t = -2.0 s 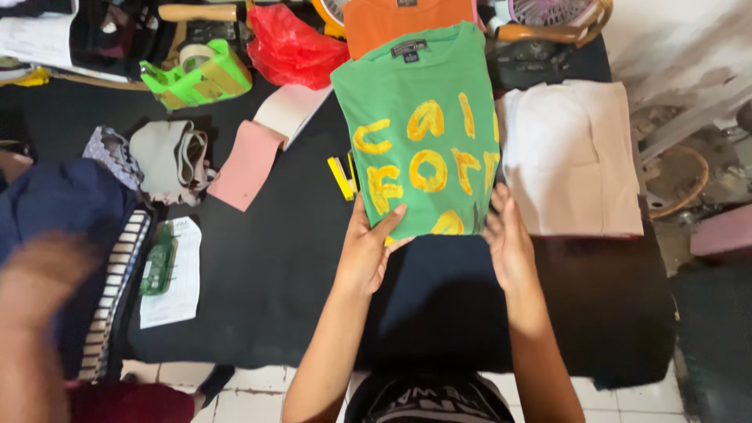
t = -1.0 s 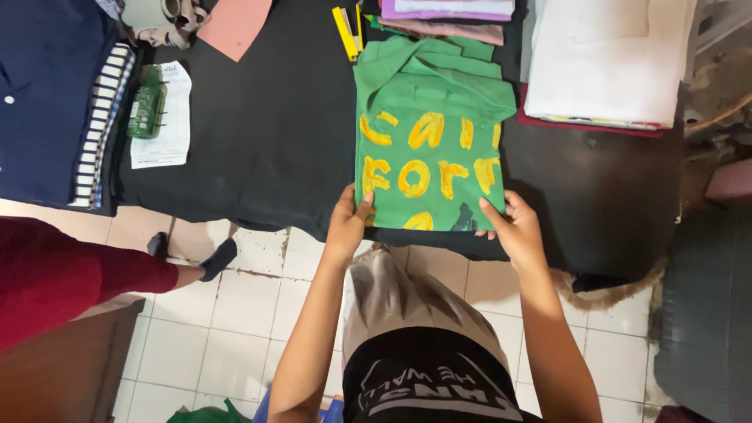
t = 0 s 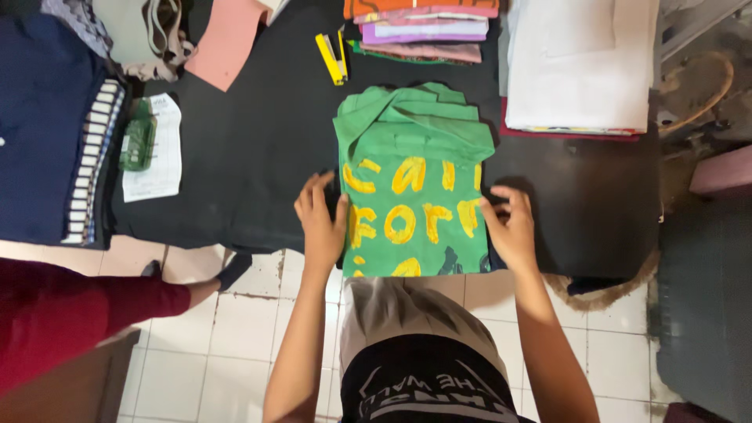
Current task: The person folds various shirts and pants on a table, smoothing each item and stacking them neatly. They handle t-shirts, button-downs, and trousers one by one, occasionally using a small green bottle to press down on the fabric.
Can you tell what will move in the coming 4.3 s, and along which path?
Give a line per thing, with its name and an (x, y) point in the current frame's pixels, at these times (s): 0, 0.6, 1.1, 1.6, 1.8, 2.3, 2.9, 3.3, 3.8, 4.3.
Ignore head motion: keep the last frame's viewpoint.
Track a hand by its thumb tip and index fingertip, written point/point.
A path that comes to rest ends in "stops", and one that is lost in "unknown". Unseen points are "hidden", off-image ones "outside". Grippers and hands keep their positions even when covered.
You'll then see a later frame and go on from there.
green t-shirt with yellow lettering: (415, 182) (427, 193) (412, 182) stops
left hand: (346, 198)/(331, 176) (349, 108)/(346, 107) (398, 143)/(382, 107) (340, 183)/(338, 167) (342, 165)/(340, 162) (352, 141)/(344, 142) (355, 176)/(336, 172) (379, 174)/(353, 142) (399, 162)/(372, 131) (406, 121)/(391, 93)
right hand: (481, 203)/(493, 191) (494, 118)/(501, 102) (437, 143)/(445, 110) (421, 230)/(429, 190) (376, 291)/(374, 238) (374, 272)/(356, 243) (487, 269)/(444, 235) (474, 216)/(471, 177) (434, 173)/(461, 143) (427, 146)/(441, 114)

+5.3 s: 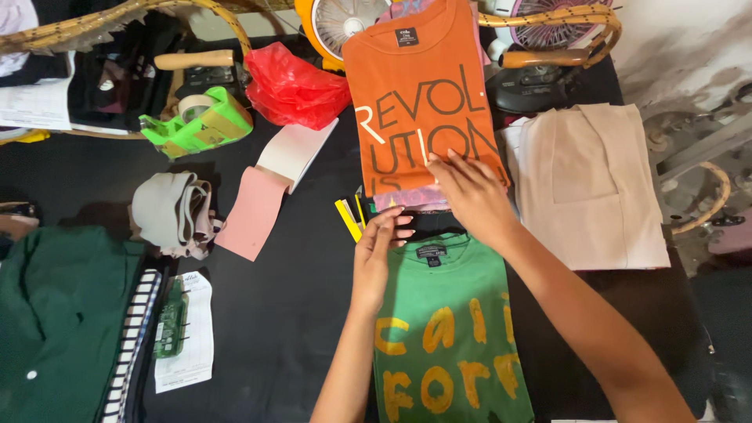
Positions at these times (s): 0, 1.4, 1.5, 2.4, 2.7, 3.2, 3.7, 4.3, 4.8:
orange Revolution t-shirt: (423, 100) (455, 309) (453, 328) (440, 330) (445, 328) (441, 334) (442, 332) (440, 361) (440, 361)
left hand: (386, 221)/(402, 212) (413, 353)/(395, 299) (407, 376)/(389, 324) (386, 299)/(384, 302) (387, 292)/(380, 278) (393, 359)/(381, 351) (389, 359)/(371, 351) (438, 342)/(419, 310) (418, 287)/(398, 257)
right hand: (445, 183)/(435, 162) (527, 323)/(523, 289) (522, 348)/(518, 313) (475, 296)/(474, 283) (487, 291)/(485, 271) (504, 346)/(510, 329) (502, 349)/(507, 330) (453, 340)/(455, 308) (436, 298)/(446, 263)

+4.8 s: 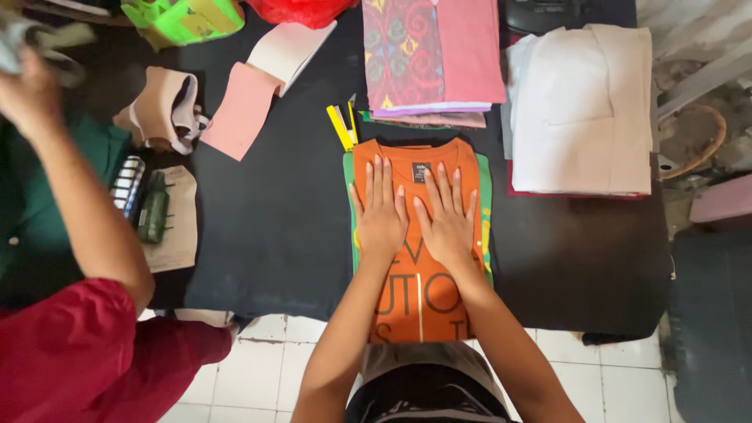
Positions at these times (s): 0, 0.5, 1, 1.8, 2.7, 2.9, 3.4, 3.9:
pink patterned V-neck garment: (431, 49) (431, 49) (431, 49) (426, 114) (421, 167) (417, 189) (408, 205) (406, 205)
left hand: (401, 189)/(383, 159) (397, 181)/(381, 150) (385, 128)/(385, 119) (332, 98)/(352, 101) (377, 197)/(363, 163) (369, 222)/(356, 198) (361, 232)/(346, 216) (363, 232)/(350, 214)
right hand: (417, 202)/(430, 170) (414, 197)/(429, 166) (417, 118)/(407, 66) (419, 184)/(395, 150) (473, 203)/(488, 173) (465, 227)/(476, 198) (451, 245)/(465, 219) (447, 243)/(463, 217)

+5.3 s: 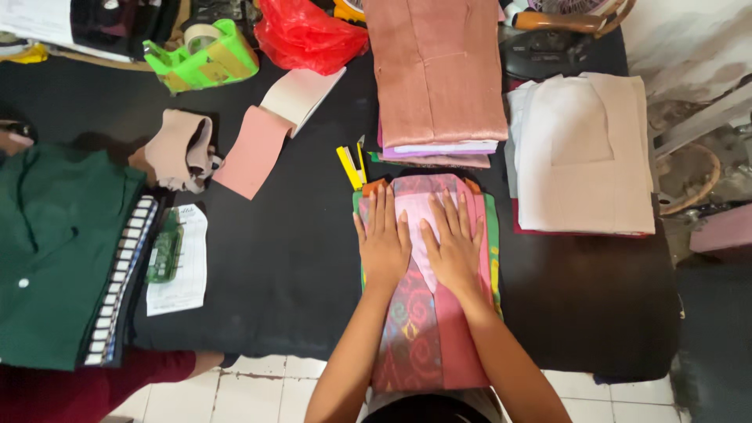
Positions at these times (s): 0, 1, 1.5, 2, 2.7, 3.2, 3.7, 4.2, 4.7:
dusty rose satin garment: (437, 68) (413, 17) (434, 98) (457, 163) (424, 304) (422, 312) (427, 302) (435, 301) (435, 301)
left hand: (403, 218)/(386, 191) (378, 152)/(400, 149) (396, 164)/(402, 154) (406, 207)/(392, 171) (390, 325)/(375, 287) (386, 336)/(370, 314) (378, 299)/(359, 281) (407, 236)/(391, 208) (422, 240)/(402, 210)
right hand: (424, 229)/(434, 200) (440, 143)/(447, 125) (505, 160)/(518, 143) (503, 201)/(502, 193) (480, 317)/(482, 304) (474, 337)/(482, 321) (486, 302)/(484, 293) (475, 248)/(485, 222) (451, 263)/(458, 229)

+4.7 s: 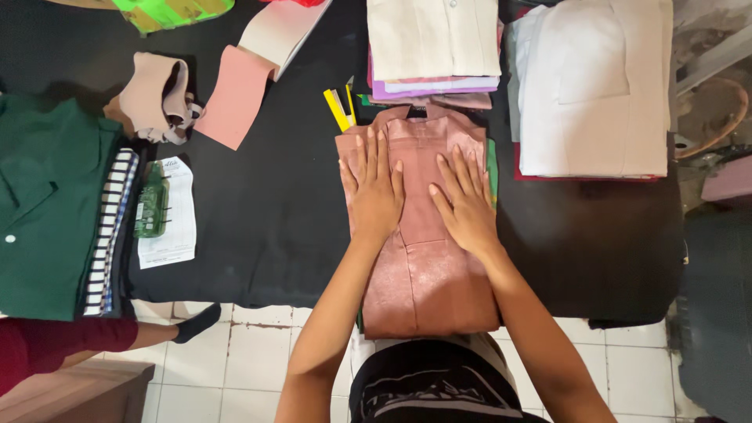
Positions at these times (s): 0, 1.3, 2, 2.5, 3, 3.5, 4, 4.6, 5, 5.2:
small green spray bottle: (152, 202) (152, 202) (175, 185) (270, 193) (431, 189) (490, 210) (456, 184) (474, 271) (497, 261) (475, 286)
left hand: (401, 167)/(379, 134) (376, 160)/(348, 128) (184, 214)/(154, 190) (254, 204)/(270, 193) (349, 211)/(352, 189) (435, 219)/(409, 181) (351, 256)/(313, 225) (330, 290)/(301, 259) (364, 325)/(345, 288) (363, 325)/(345, 290)
right hand: (433, 191)/(441, 155) (398, 177)/(410, 135) (220, 207)/(229, 166) (259, 186)/(258, 179) (422, 186)/(419, 167) (488, 162)/(474, 204) (431, 165)/(448, 201) (450, 251)/(469, 283) (474, 239)/(484, 271) (447, 282)/(467, 304)

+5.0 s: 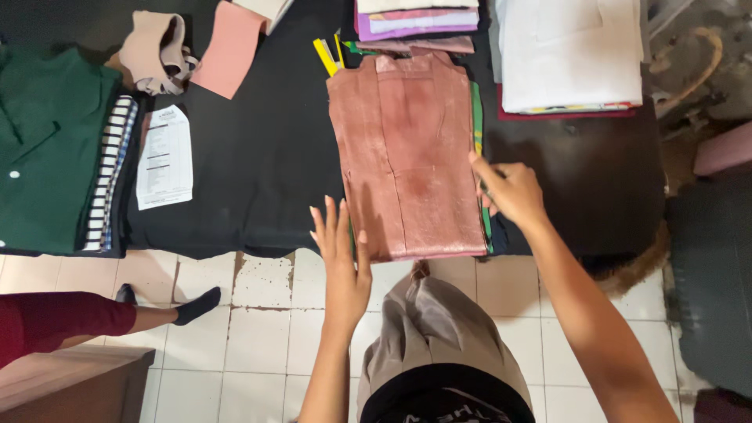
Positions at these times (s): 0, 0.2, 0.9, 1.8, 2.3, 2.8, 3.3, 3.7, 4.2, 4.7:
dusty rose satin garment: (411, 156) (411, 156) (411, 156) (384, 155) (374, 150) (378, 147) (377, 146) (385, 152) (399, 163) (399, 163)
small green spray bottle: (490, 179) (470, 205) (512, 206) (471, 188) (462, 168) (474, 209) (480, 196) (496, 212) (510, 120) (469, 198)
left hand: (363, 233)/(345, 199) (363, 234)/(344, 201) (468, 249)/(454, 199) (375, 219)/(375, 199) (363, 222)/(352, 206) (365, 216)/(354, 205) (362, 211)/(358, 198) (398, 215)/(398, 195) (473, 267)/(457, 218) (350, 244)/(347, 247)
right hand: (468, 156)/(478, 193) (443, 199)/(462, 226) (506, 155)/(494, 194) (449, 159)/(457, 195) (439, 148)/(450, 180) (448, 203)/(467, 229) (459, 181)/(472, 213) (485, 170)/(471, 205) (491, 88)/(497, 79) (453, 183)/(446, 174)

